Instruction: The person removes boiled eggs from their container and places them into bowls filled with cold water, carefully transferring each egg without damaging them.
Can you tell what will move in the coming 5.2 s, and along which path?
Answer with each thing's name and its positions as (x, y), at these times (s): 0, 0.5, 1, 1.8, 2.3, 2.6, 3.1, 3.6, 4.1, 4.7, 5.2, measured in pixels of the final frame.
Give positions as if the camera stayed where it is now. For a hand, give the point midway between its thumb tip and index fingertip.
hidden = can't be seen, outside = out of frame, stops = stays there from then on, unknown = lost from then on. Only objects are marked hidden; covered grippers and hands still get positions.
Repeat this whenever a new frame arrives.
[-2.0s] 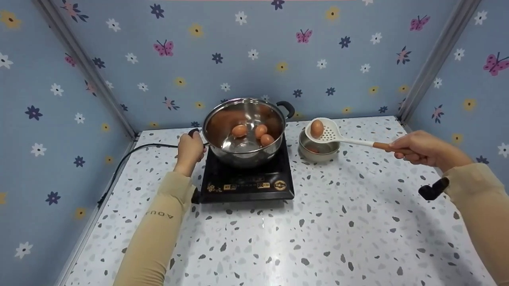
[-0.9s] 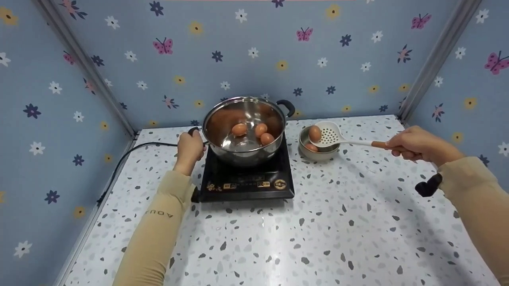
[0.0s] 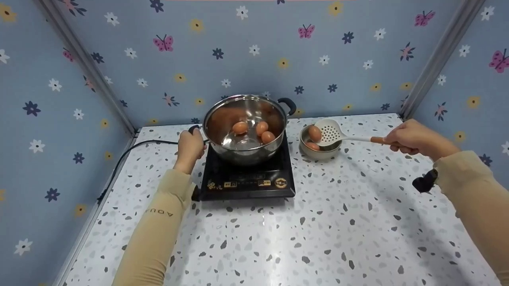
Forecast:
white slotted spoon with wooden handle: (349, 138) (350, 135) (352, 123) (341, 99) (329, 92) (319, 90) (299, 95) (284, 104) (277, 109) (272, 111) (264, 118)
right hand: (377, 140) (376, 136) (379, 127) (370, 106) (358, 99) (348, 96) (327, 100) (309, 108) (298, 114) (287, 116) (280, 119)

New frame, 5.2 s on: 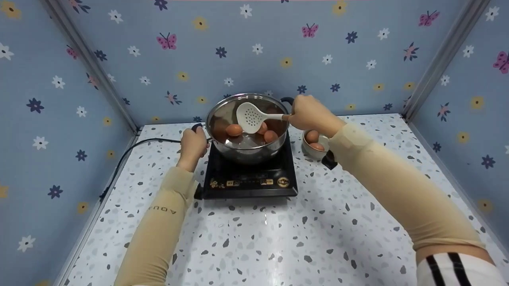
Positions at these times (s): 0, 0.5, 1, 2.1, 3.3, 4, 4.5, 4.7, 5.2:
white slotted spoon with wooden handle: (267, 117) (260, 129) (255, 136) (257, 137) (280, 126) (294, 119) (305, 115) (309, 112) (320, 109)
brown egg: (234, 130) (225, 139) (226, 143) (228, 135) (253, 121) (267, 112) (277, 107) (281, 104) (292, 102)
right hand: (283, 118) (280, 127) (282, 130) (290, 131) (312, 125) (330, 120) (340, 116) (344, 115) (355, 113)

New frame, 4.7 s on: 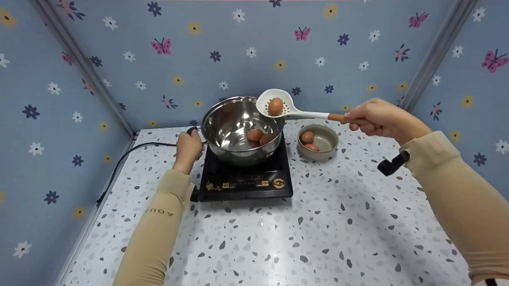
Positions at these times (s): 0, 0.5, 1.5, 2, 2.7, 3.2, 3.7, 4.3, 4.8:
white slotted spoon with wooden handle: (302, 114) (313, 111) (331, 114) (340, 117) (347, 131) (352, 138) (356, 141) (354, 139) (353, 135)
brown egg: (275, 106) (286, 104) (305, 104) (313, 108) (319, 122) (322, 129) (324, 135) (319, 137) (318, 142)
right hand: (336, 116) (347, 113) (363, 116) (371, 122) (378, 135) (384, 142) (384, 146) (381, 141) (378, 137)

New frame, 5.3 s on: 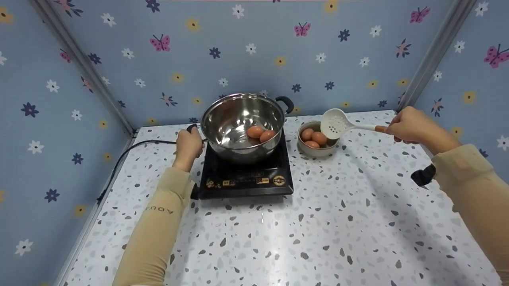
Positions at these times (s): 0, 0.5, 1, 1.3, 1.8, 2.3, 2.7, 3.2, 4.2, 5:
white slotted spoon with wooden handle: (355, 126) (354, 123) (350, 95) (339, 87) (314, 89) (295, 97) (286, 103) (282, 108) (278, 114) (268, 121)
brown egg: (254, 132) (254, 132) (254, 132) (254, 132) (254, 132) (254, 132) (254, 132) (254, 132) (254, 132) (236, 143)
brown egg: (266, 136) (266, 136) (266, 136) (266, 136) (266, 136) (266, 136) (266, 136) (266, 136) (266, 136) (257, 143)
right hand: (380, 130) (379, 127) (377, 105) (368, 97) (344, 96) (322, 102) (311, 108) (301, 113) (292, 113) (284, 116)

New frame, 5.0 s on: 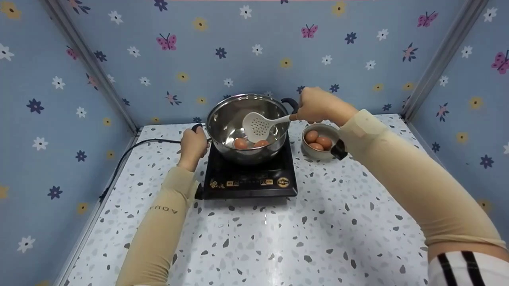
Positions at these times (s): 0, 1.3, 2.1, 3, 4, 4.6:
white slotted spoon with wooden handle: (274, 122) (259, 136) (259, 136) (265, 127) (280, 122) (290, 120)
brown egg: (240, 144) (226, 145) (226, 136) (237, 121) (251, 115) (259, 111)
brown egg: (262, 144) hidden (231, 146) hidden (237, 129) (237, 129)
right hand: (290, 118) (286, 122) (291, 127) (296, 124) (313, 120) (324, 119)

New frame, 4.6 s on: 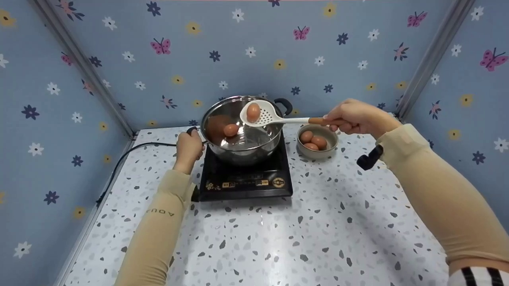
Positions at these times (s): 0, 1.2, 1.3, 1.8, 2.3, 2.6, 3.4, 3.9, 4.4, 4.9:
white slotted spoon with wooden handle: (283, 121) (305, 114) (308, 114) (319, 113) (329, 114) (334, 117) (344, 128) (346, 135) (345, 141) (345, 140)
brown egg: (253, 112) (283, 105) (285, 103) (299, 102) (308, 102) (313, 105) (323, 117) (322, 125) (317, 132) (313, 133)
right hand: (317, 119) (340, 115) (342, 115) (353, 115) (364, 117) (368, 120) (375, 131) (377, 138) stops

